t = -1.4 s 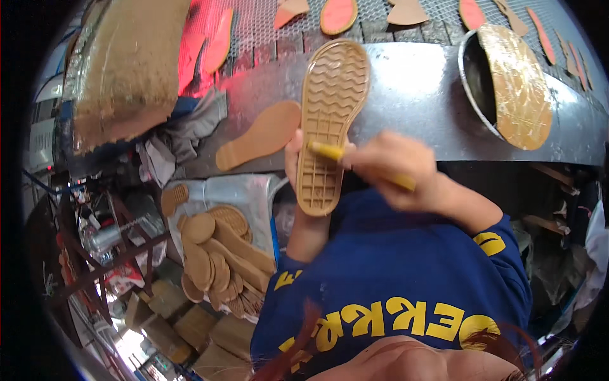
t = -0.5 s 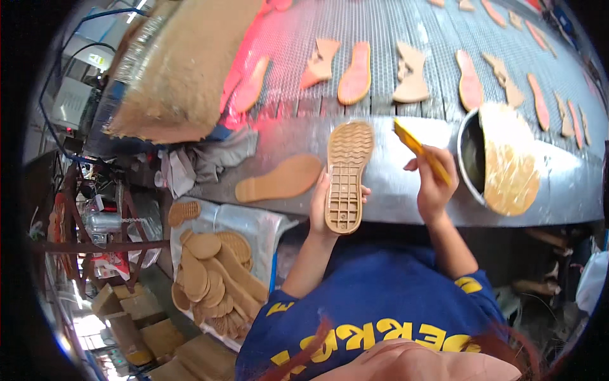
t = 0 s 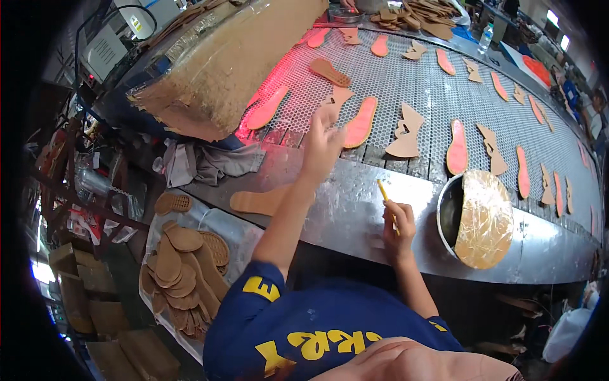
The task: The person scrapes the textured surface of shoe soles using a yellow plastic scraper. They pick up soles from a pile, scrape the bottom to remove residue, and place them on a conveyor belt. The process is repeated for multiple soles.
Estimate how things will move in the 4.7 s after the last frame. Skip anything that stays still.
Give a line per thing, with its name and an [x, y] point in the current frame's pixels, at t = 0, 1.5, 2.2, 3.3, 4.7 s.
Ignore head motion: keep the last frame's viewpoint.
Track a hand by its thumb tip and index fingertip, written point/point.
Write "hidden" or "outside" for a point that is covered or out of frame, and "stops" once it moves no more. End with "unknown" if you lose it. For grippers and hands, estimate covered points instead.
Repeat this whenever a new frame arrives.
yellow plastic scraper brush: [387, 203] [450, 220] [454, 222] [385, 185] [365, 244]
tan rubber shoe sole: [266, 201] [281, 176] [341, 208] [357, 214] [363, 216]
left hand: [341, 127]/[333, 110] [266, 176]/[293, 173] [324, 204]/[349, 201] [339, 214]/[362, 211] [339, 209]/[371, 213]
right hand: [387, 210]/[387, 202] [450, 223]/[453, 218] [458, 224]/[461, 220] [380, 201]/[390, 189] [367, 267]/[375, 253]

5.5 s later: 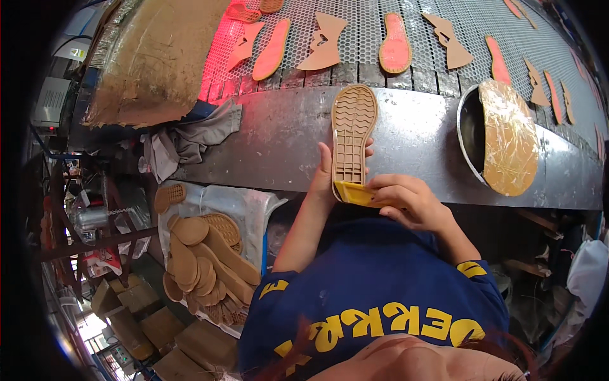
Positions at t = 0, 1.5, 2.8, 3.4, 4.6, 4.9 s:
yellow plastic scraper brush: [362, 195] [443, 125] [358, 143] [355, 143] [361, 157] [353, 149]
tan rubber shoe sole: [351, 141] [303, 157] [306, 162] [309, 160] [313, 162] [315, 165]
left hand: [316, 141]/[359, 133] [329, 172]/[310, 137] [340, 163]/[314, 139] [342, 163]/[320, 139] [346, 161]/[328, 135] [353, 166]/[330, 136]
right hand: [379, 213]/[378, 197] [443, 125]/[447, 122] [359, 170]/[363, 155] [365, 160]/[364, 154] [362, 180]/[368, 169] [356, 173]/[361, 161]

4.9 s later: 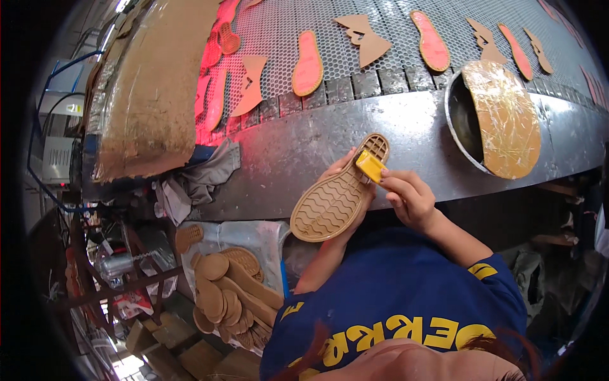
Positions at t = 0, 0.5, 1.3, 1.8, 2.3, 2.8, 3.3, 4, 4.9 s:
yellow plastic scraper brush: [375, 170] [352, 199] [337, 205] [320, 232] [325, 234] [315, 224] [316, 227] [376, 179] [346, 228]
right hand: [382, 194]/[386, 180] [360, 231]/[362, 214] [342, 242]/[346, 221] [337, 268]/[332, 248] [350, 267]/[340, 251] [340, 248]/[330, 240] [345, 247]/[331, 243] [376, 178]/[369, 167] [347, 235]/[337, 226]

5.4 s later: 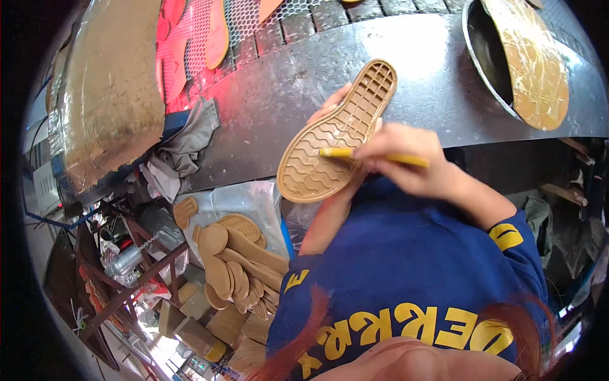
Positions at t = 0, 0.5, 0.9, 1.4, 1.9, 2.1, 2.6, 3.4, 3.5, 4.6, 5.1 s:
yellow plastic scraper brush: [373, 155] [388, 124] [392, 106] [464, 89] [416, 144] [404, 114] [392, 120] [414, 94] [411, 89] [370, 80] [366, 64]
tan rubber shoe sole: [337, 136] [331, 141] [331, 137] [315, 126] [315, 134] [327, 130] [323, 124] [318, 103] [318, 102] [326, 98] [314, 105]
left hand: [363, 125]/[344, 94] [378, 126]/[340, 97] [379, 122]/[342, 90] [343, 140]/[287, 95] [244, 162]/[313, 109] [258, 165]/[330, 121] [266, 166]/[321, 113] [258, 133]/[305, 88] [261, 130]/[308, 89] [284, 131]/[323, 92] [265, 130]/[307, 92]
right hand: [376, 159]/[362, 151] [385, 129]/[376, 116] [386, 111]/[378, 97] [494, 101]/[466, 82] [382, 131]/[378, 123] [365, 118]/[365, 124] [353, 125]/[363, 128] [381, 78]/[378, 85] [380, 71]/[377, 85] [335, 82]/[352, 85] [359, 63]/[349, 62]

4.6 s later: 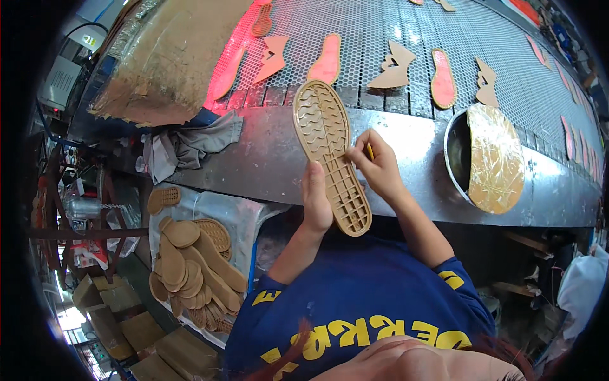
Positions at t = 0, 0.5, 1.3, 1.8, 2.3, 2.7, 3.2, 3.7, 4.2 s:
yellow plastic scraper brush: [370, 152] [370, 142] [362, 142] [378, 136] [364, 139] [372, 132] [378, 136] [373, 142] [377, 141]
tan rubber shoe sole: [331, 157] [318, 160] [292, 156] [331, 82] [277, 17] stops
stack of tan shoe soles: hidden hidden hidden hidden [184, 253] [184, 253] [177, 256] [185, 240] [183, 265]
left hand: [305, 161]/[338, 148] [286, 157]/[324, 146] [272, 148]/[298, 141] [311, 57]/[324, 56] [304, 128]/[286, 105] [217, 209]/[195, 209] [208, 221]/[173, 208] [203, 242]/[172, 246] [207, 275]/[172, 267]
right hand: [348, 145]/[357, 152] [365, 140]/[359, 137] [376, 120]/[356, 117] [386, 127]/[368, 125] [376, 132]/[362, 130] [378, 131]/[372, 118] [384, 136]/[378, 126] [376, 143]/[371, 131] [380, 143]/[373, 132]

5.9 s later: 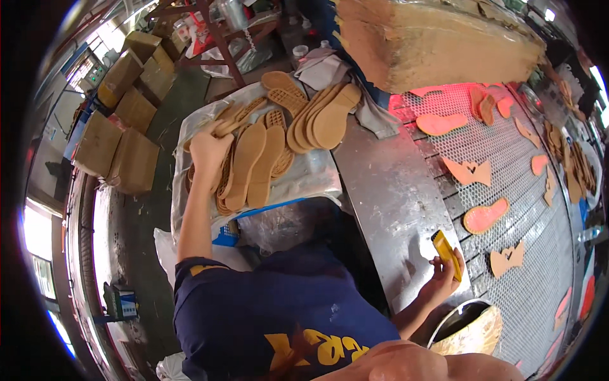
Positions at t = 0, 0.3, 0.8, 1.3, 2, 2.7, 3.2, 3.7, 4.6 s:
yellow plastic scraper brush: [447, 255] [447, 259] [444, 259] [437, 228] [472, 314] [449, 311] [452, 308] [468, 290] [454, 256]
bunch of tan shoe soles: [226, 122] [246, 111] [338, 108] [339, 112] [339, 118] stops
tan rubber shoe sole: hidden hidden hidden hidden [450, 205] [421, 246] [420, 227] [417, 238] [419, 248]
left hand: [230, 137]/[222, 117] [234, 125]/[229, 111] [351, 152]/[336, 131] [392, 130]/[385, 103] [405, 234]/[443, 223] [402, 228]/[403, 254] [399, 219]/[416, 233] [403, 228]/[414, 240] [406, 238]/[417, 250]
right hand: [452, 260]/[458, 250] [452, 265]/[457, 254] [446, 261]/[450, 254] [435, 226]/[444, 222] [466, 316]/[475, 316] [451, 315]/[456, 315] [452, 311]/[457, 312] [462, 303]/[468, 300] [442, 266]/[452, 263]

